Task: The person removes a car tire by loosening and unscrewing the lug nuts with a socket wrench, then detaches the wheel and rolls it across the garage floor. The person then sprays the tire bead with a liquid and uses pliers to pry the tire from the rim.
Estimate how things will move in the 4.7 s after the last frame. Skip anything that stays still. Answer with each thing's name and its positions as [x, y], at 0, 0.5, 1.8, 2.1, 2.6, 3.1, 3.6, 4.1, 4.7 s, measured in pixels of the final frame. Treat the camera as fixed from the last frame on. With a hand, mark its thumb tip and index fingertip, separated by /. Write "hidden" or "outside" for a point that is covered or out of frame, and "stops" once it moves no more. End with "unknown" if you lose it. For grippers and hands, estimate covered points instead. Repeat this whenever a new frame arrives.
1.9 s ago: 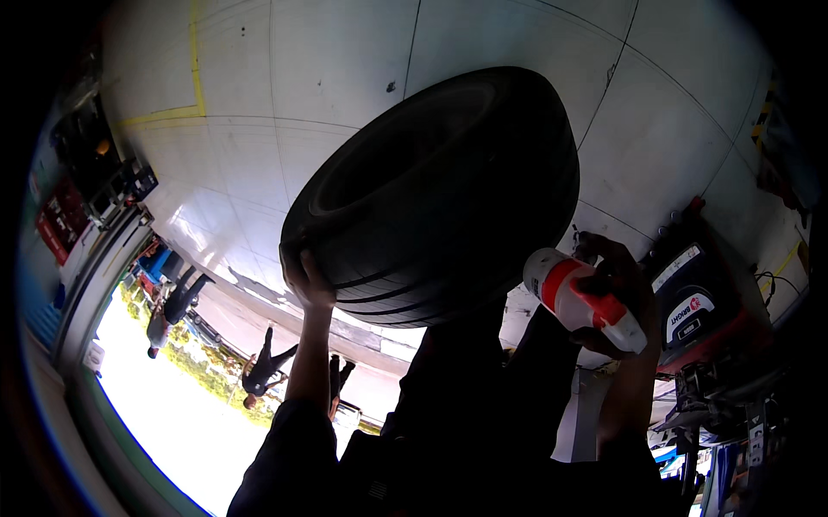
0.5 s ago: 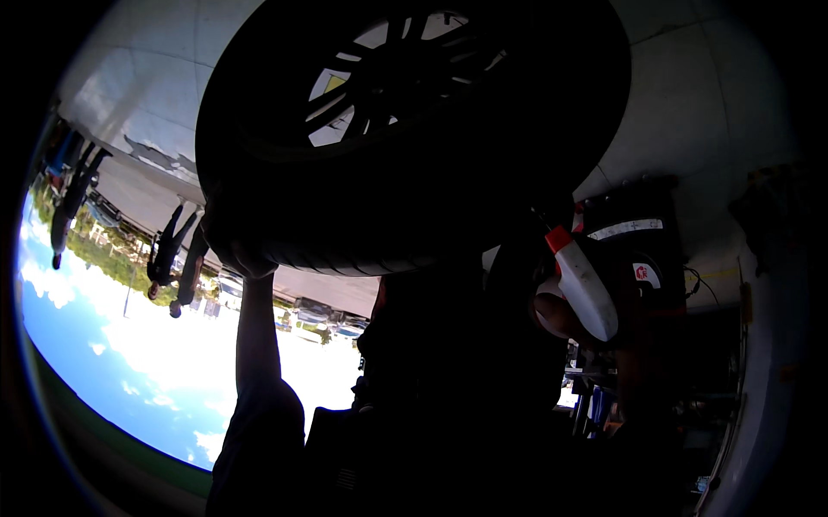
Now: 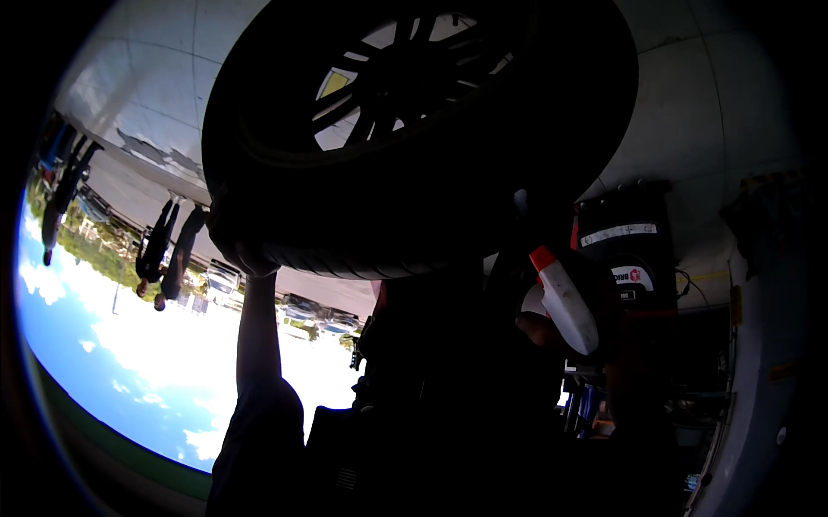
car wheel with black tire: [417, 119] [414, 122] [412, 125] [412, 124] [417, 119] [395, 118] [407, 124] [401, 131] [409, 135]
white and red spray bottle: [556, 301] [562, 298] [561, 289] [562, 288] [604, 245] [636, 230] [645, 238] [550, 318] [535, 316]
left hand: [251, 239]/[231, 207] [248, 243]/[230, 217] [254, 245]/[231, 222] [254, 247]/[233, 223] [245, 234]/[226, 210] [232, 221]/[210, 189] [200, 197]/[166, 191] [195, 227]/[166, 213] [214, 234]/[185, 223]
right hand: [518, 336]/[525, 262] [523, 327]/[534, 258] [528, 308]/[556, 237] [530, 307]/[559, 232] [568, 256]/[590, 183] [610, 237]/[645, 183] [616, 249]/[647, 212] [507, 340]/[515, 288] [489, 340]/[491, 287]

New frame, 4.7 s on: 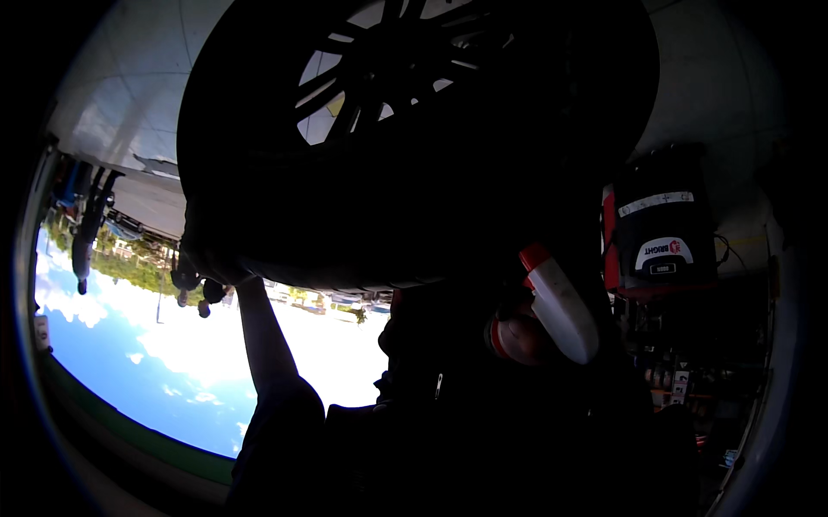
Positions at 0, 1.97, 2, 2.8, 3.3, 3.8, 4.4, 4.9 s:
car wheel with black tire: [417, 119] [429, 120] [429, 120] [423, 120] [427, 121] [425, 119] [429, 121] [435, 120]
white and red spray bottle: [549, 310] [518, 321] [517, 321] [509, 333] [518, 331] [512, 329] [521, 327] hidden
left hand: [235, 244]/[205, 238] [267, 238]/[234, 237] [267, 238]/[234, 237] [272, 240]/[232, 240] [259, 244]/[232, 231] [244, 244]/[233, 222] [248, 245]/[234, 222] [269, 242]/[241, 238]
right hand: [501, 336]/[498, 283] [475, 340]/[468, 284] [475, 341]/[467, 284] [480, 343]/[471, 289] stops

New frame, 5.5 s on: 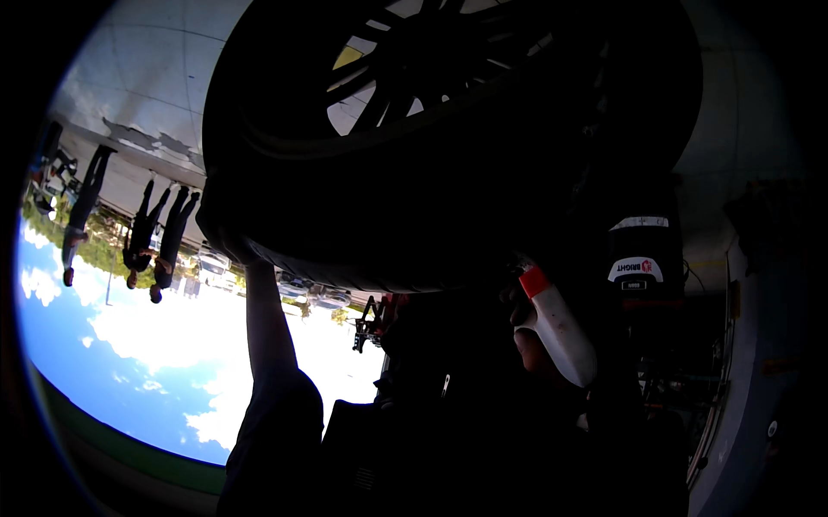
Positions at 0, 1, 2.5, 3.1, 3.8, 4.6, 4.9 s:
car wheel with black tire: [449, 116] [450, 95] [575, 46] [602, 148] [548, 164] [385, 92] [354, 106]
slim red-handled pick tool: hidden hidden hidden hidden hidden [524, 245] [541, 238]
left hand: [258, 225]/[217, 220] [243, 189]/[179, 162] [584, 193]/[566, 152] [627, 269]/[622, 242] [604, 271]/[597, 242] [259, 255]/[227, 250] [259, 246]/[212, 199]

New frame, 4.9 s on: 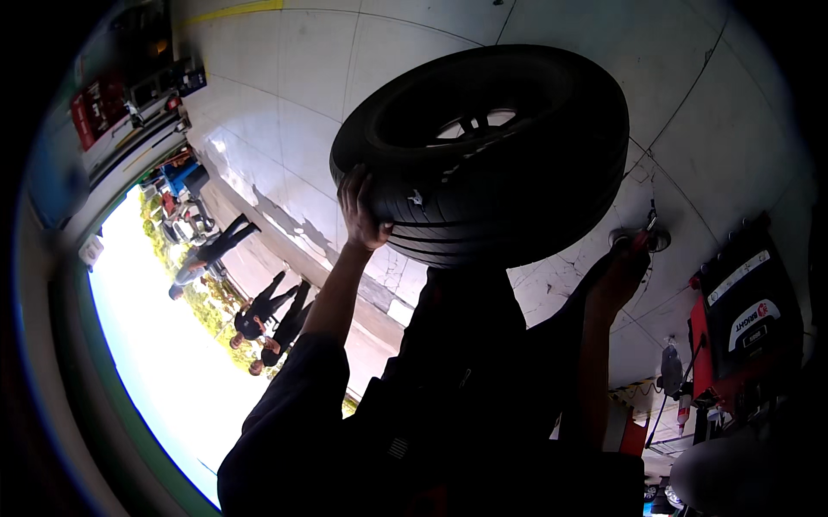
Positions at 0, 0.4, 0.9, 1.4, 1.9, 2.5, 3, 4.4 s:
car wheel with black tire: [479, 155] [488, 156] [527, 182] [544, 188] [541, 181] [542, 184] [538, 191] [548, 187]
slim red-handled pick tool: [642, 238] [584, 172] [633, 289] [659, 298] [658, 294] [661, 299] [656, 297] [684, 285]
left hand: [393, 222]/[369, 174] [480, 209]/[462, 156] [598, 281]/[624, 220] [628, 283]/[657, 230] [631, 292]/[656, 235] [632, 292]/[653, 229] [636, 291]/[649, 224] [671, 299]/[645, 245]
right hand: [629, 248]/[635, 238] [592, 234]/[608, 217] [611, 337]/[621, 316] [623, 341]/[634, 317] [625, 338]/[635, 314] [618, 333]/[631, 311] [619, 320]/[622, 308] [668, 311]/[669, 310]

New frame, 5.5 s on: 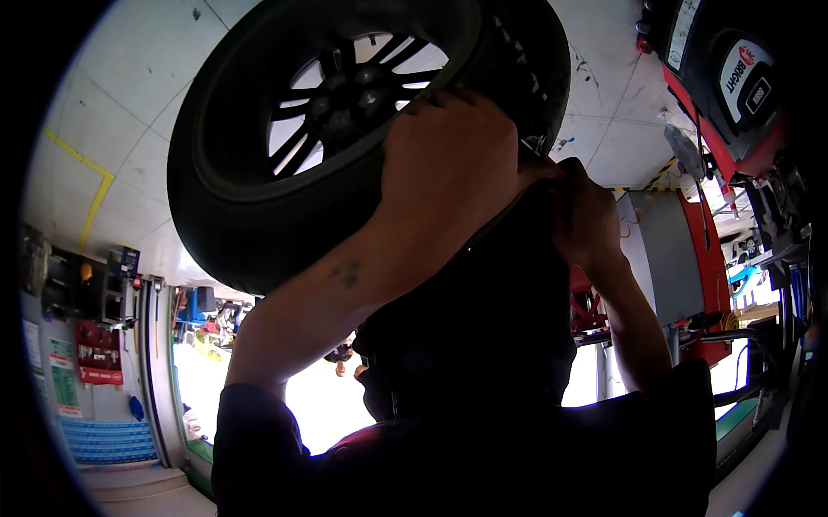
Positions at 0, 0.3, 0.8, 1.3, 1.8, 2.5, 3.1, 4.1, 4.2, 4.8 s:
car wheel with black tire: [365, 129] [366, 131] [365, 124] [379, 130] [433, 138] [381, 35] [457, 7] [529, 127] [518, 92] [481, 62]
slim red-handled pick tool: [549, 167] [544, 163] [526, 188] [514, 186] [676, 87] stops
left hand: [538, 174]/[461, 126] [522, 172]/[443, 133] [484, 171]/[445, 85] [471, 191]/[445, 81] [447, 130]/[445, 100] [263, 104]/[185, 51] [428, 6]/outside [532, 178]/[477, 147] [523, 126]/[461, 103] [487, 119]/[357, 72]
right hand: [551, 186]/[557, 169] [549, 179]/[551, 166] [529, 221]/[537, 192] [565, 207]/[546, 194] [606, 234]/[591, 210] [522, 268]/[512, 259] [488, 278]/[480, 268] [552, 326]/[548, 322] [552, 329]/[550, 325] [523, 294]/[519, 296]

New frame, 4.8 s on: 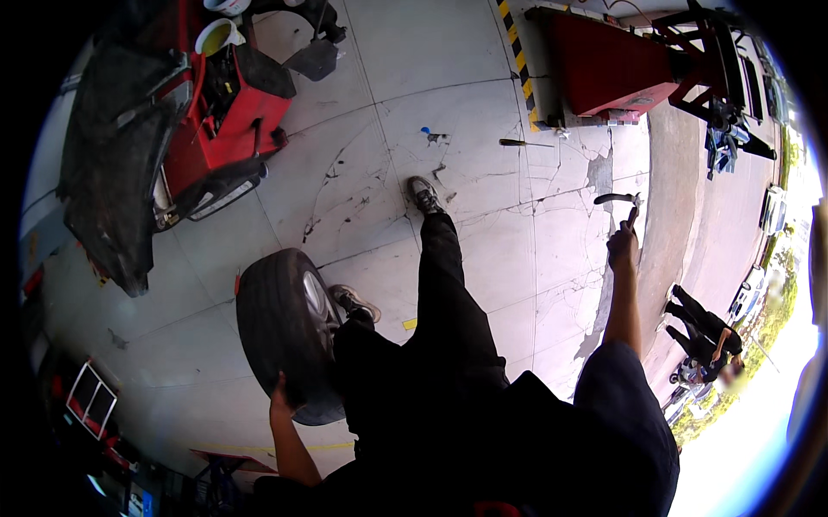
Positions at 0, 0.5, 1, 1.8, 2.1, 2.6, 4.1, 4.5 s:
car wheel with black tire: [292, 336] [291, 348] [299, 347] [315, 332] [306, 346] [295, 380] [319, 411] [327, 410]
red-handled cutting pliers: [622, 207] [505, 145] [509, 160] [731, 161] [733, 153] [298, 298] [279, 381] [284, 396]
yellow and black screwdriver: [520, 143] [520, 143] [517, 162] hidden hidden hidden hidden hidden
left hand: [281, 373]/[291, 379] [279, 425]/[285, 427] [285, 394]/[281, 399] [287, 329]/[287, 333] [296, 376]/[297, 379] [337, 397]/[317, 411] [323, 418]/[329, 415] [328, 422]/[334, 417]
right hand: [614, 221]/[615, 229] [503, 155]/[506, 165] [522, 164]/[521, 173] [736, 160]/[731, 158] [751, 164]/[748, 150] [326, 334]/[304, 285] [259, 390]/[265, 373] [264, 410]/[277, 388]

